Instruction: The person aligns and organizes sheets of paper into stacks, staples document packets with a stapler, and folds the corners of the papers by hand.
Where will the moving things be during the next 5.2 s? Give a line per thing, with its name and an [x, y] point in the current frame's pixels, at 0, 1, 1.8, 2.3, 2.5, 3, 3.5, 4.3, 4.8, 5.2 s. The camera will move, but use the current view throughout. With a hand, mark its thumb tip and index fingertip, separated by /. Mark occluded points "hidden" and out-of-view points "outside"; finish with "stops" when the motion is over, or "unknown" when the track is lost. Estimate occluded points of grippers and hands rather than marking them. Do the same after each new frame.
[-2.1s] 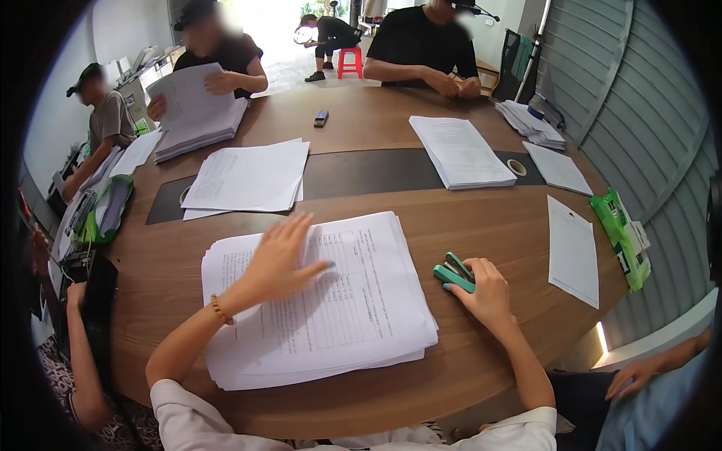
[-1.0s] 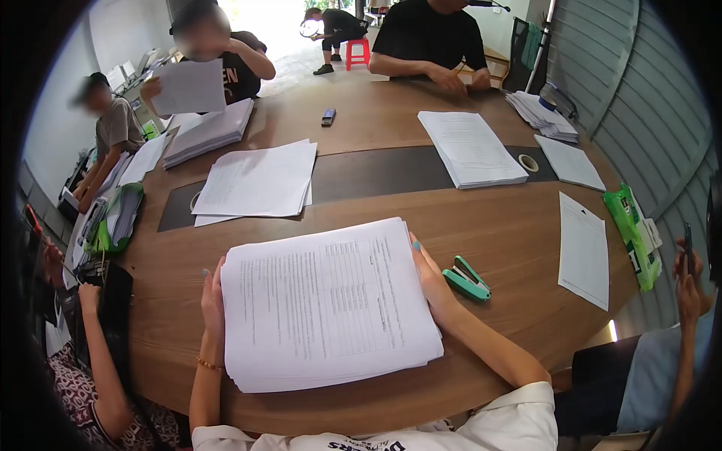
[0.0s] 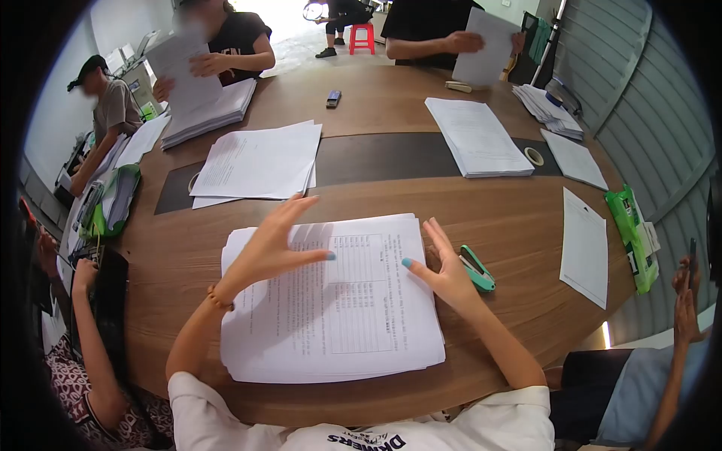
sheaf of printed sheets: hidden [338, 292] [273, 203] [293, 216] [302, 247] [304, 214] [302, 197] [318, 213] [310, 250] [312, 267]
left hand: [324, 253]/[315, 207] [324, 264]/[321, 210] [192, 251]/[196, 242] [203, 262]/[206, 251] [219, 284]/[219, 263] [242, 293]/[237, 275] [231, 277]/[228, 263] [233, 285]/[231, 272] [195, 293]/[176, 266] [183, 291]/[156, 264]
right hand: [407, 262]/[427, 223] [394, 272]/[394, 247] [391, 243]/[396, 216] [400, 237]/[401, 224] [395, 257]/[397, 233] [400, 258]/[401, 237] [394, 252]/[396, 234] [387, 265]/[389, 248] [387, 283]/[388, 263] [404, 245]/[409, 208]

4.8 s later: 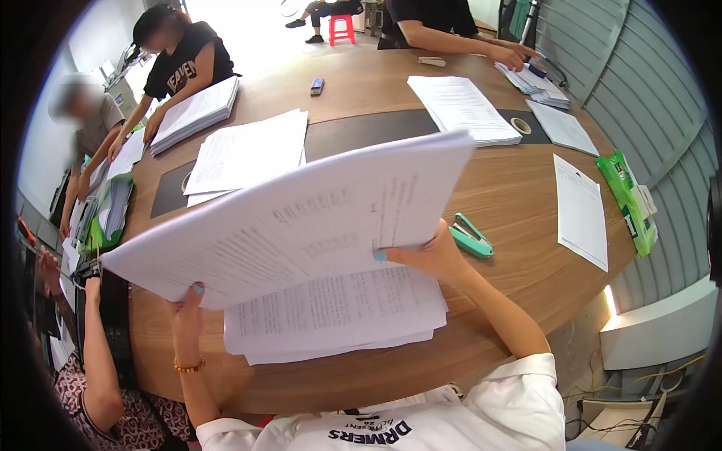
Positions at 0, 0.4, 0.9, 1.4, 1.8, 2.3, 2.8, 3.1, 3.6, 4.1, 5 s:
sheaf of printed sheets: [305, 229] [307, 243] [302, 221] [296, 217] [298, 217] [298, 216] [293, 208] [278, 200] [284, 203] [295, 200] [330, 275]
left hand: [196, 287]/[175, 263] [184, 286]/[156, 263] [199, 298]/[175, 276] [200, 290]/[172, 273] [187, 296]/[155, 278] [187, 292]/[164, 277] [193, 268]/[163, 251] [197, 299]/[168, 278] [210, 293]/[199, 273] [185, 251]/[172, 238] [249, 289]/[233, 255]
right hand: [383, 252]/[382, 232] [392, 202]/[393, 165] [395, 162]/[398, 134] [424, 115]/[395, 130] [431, 105]/[403, 128] [424, 103]/[399, 127] [383, 186]/[379, 162] [375, 187]/[376, 165] [376, 207]/[375, 190] [374, 182]/[373, 169] [402, 253]/[418, 257]

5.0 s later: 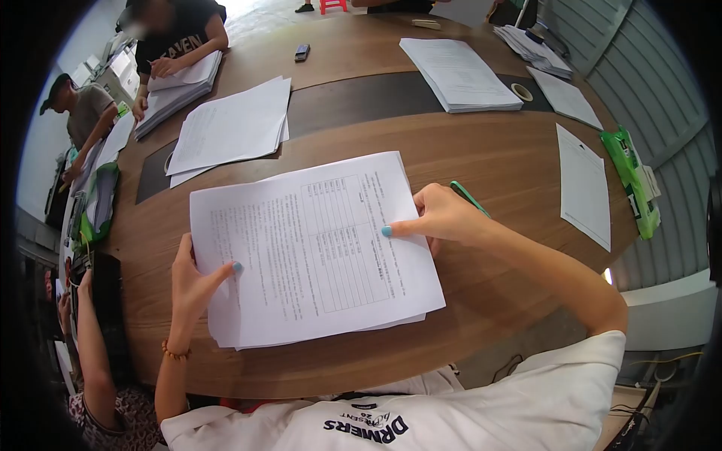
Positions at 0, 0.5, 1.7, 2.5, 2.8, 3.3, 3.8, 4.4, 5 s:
left hand: [230, 270]/[213, 236] [353, 186]/[358, 150] [357, 189]/[366, 162] [358, 188]/[367, 161] [359, 186]/[367, 161] [361, 186]/[367, 163] [357, 189]/[366, 162] [354, 200]/[348, 191] [359, 194]/[360, 159]
right hand: [391, 227]/[410, 230] [416, 181]/[425, 171] [397, 198]/[398, 164] [412, 181]/[400, 161] [406, 184]/[399, 161] [401, 189]/[398, 158] [390, 210]/[397, 166] stops

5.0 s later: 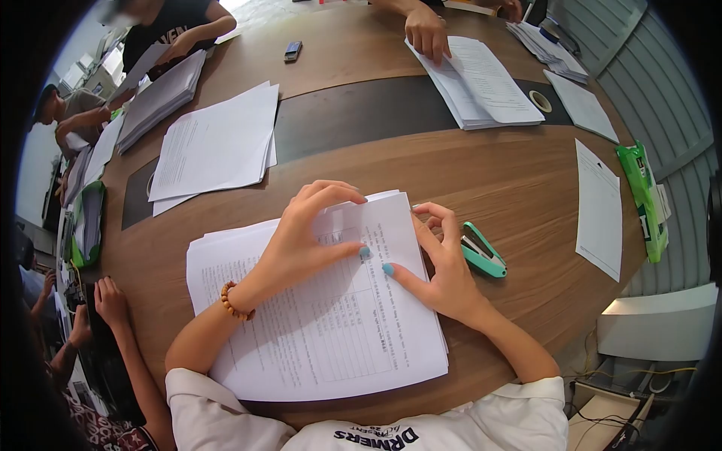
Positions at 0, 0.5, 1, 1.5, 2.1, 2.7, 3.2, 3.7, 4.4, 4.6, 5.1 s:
left hand: [359, 249]/[360, 208] [352, 251]/[350, 231] [352, 255]/[336, 251] [349, 256]/[334, 251] [339, 262]/[340, 263] [343, 260]/[350, 262] [343, 258]/[358, 251] [341, 258]/[360, 252] [343, 258]/[359, 253] [341, 260]/[358, 253] [334, 251]/[355, 243]
right hand: [392, 269]/[404, 212] [394, 271]/[404, 211] [394, 274]/[403, 210] [396, 274]/[398, 218] [400, 274]/[413, 209] [402, 274]/[398, 227] [400, 270]/[413, 207] [398, 273]/[409, 218] [403, 271]/[398, 223] [407, 267]/[405, 224] [402, 274]/[398, 268]

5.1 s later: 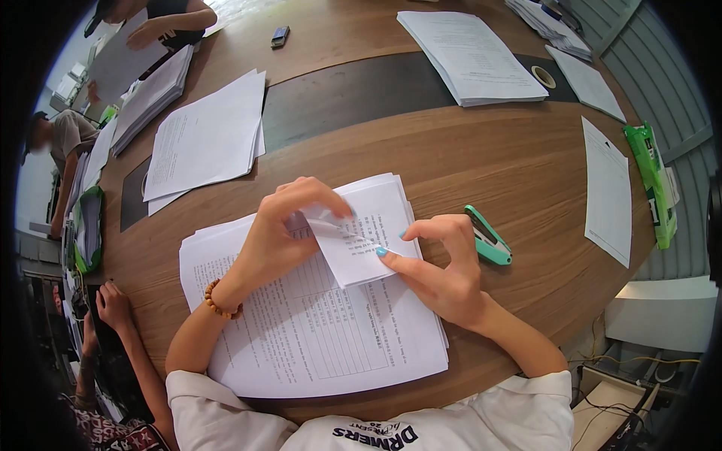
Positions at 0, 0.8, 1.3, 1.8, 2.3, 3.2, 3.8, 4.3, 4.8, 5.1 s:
left hand: [323, 242]/[344, 234] [334, 249]/[344, 243] [329, 244]/[337, 239] [337, 251]/[344, 247] [335, 252]/[345, 243] [324, 248]/[331, 220] [330, 210]/[362, 180] [341, 207]/[362, 175] [343, 203]/[364, 174] [345, 203]/[366, 171]
right hand: [397, 266]/[391, 260] [397, 259]/[399, 208] [399, 266]/[398, 266] [395, 261]/[397, 209] [395, 259]/[401, 207] [393, 287]/[399, 287] [400, 220]/[397, 186] [394, 212]/[396, 180] [394, 209]/[394, 176] [395, 204]/[398, 171]

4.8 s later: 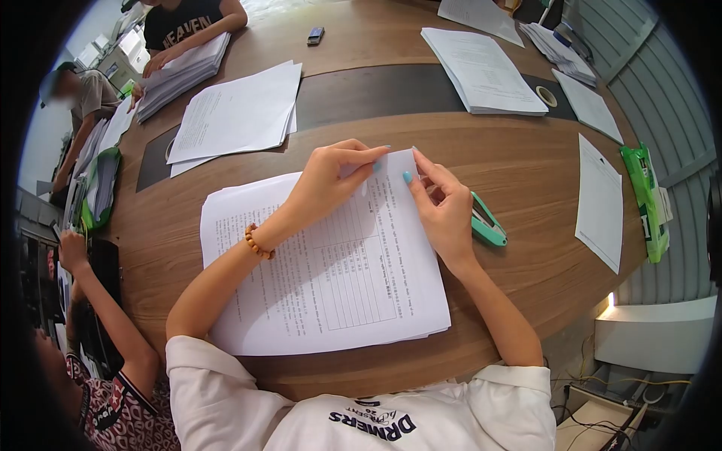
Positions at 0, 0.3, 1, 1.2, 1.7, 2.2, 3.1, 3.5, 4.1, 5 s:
green stapler: [487, 222] [487, 222] [487, 222] [487, 222] [487, 222] [479, 207] [456, 167] [429, 170] [432, 164] [533, 196]
thin packet of printed sheets: [327, 257] [327, 257] [329, 257] [328, 257] [322, 259] [315, 257] [317, 262] [319, 263] [320, 262] [171, 87]
left hand: [367, 171]/[388, 149] [370, 171]/[390, 147] [376, 169]/[396, 146] [379, 168]/[399, 144] [380, 168]/[401, 149] [380, 171]/[385, 162] [381, 172]/[386, 163] [381, 172]/[385, 165] [379, 169]/[383, 163] [117, 79]/[122, 67]
right hand: [410, 180]/[412, 154] [410, 177]/[415, 151] [411, 179]/[418, 145] [410, 180]/[418, 146] [412, 175]/[416, 149] [424, 173]/[421, 158] [450, 185]/[451, 153] [422, 189]/[442, 167] [427, 181]/[440, 158] [532, 186]/[523, 186]

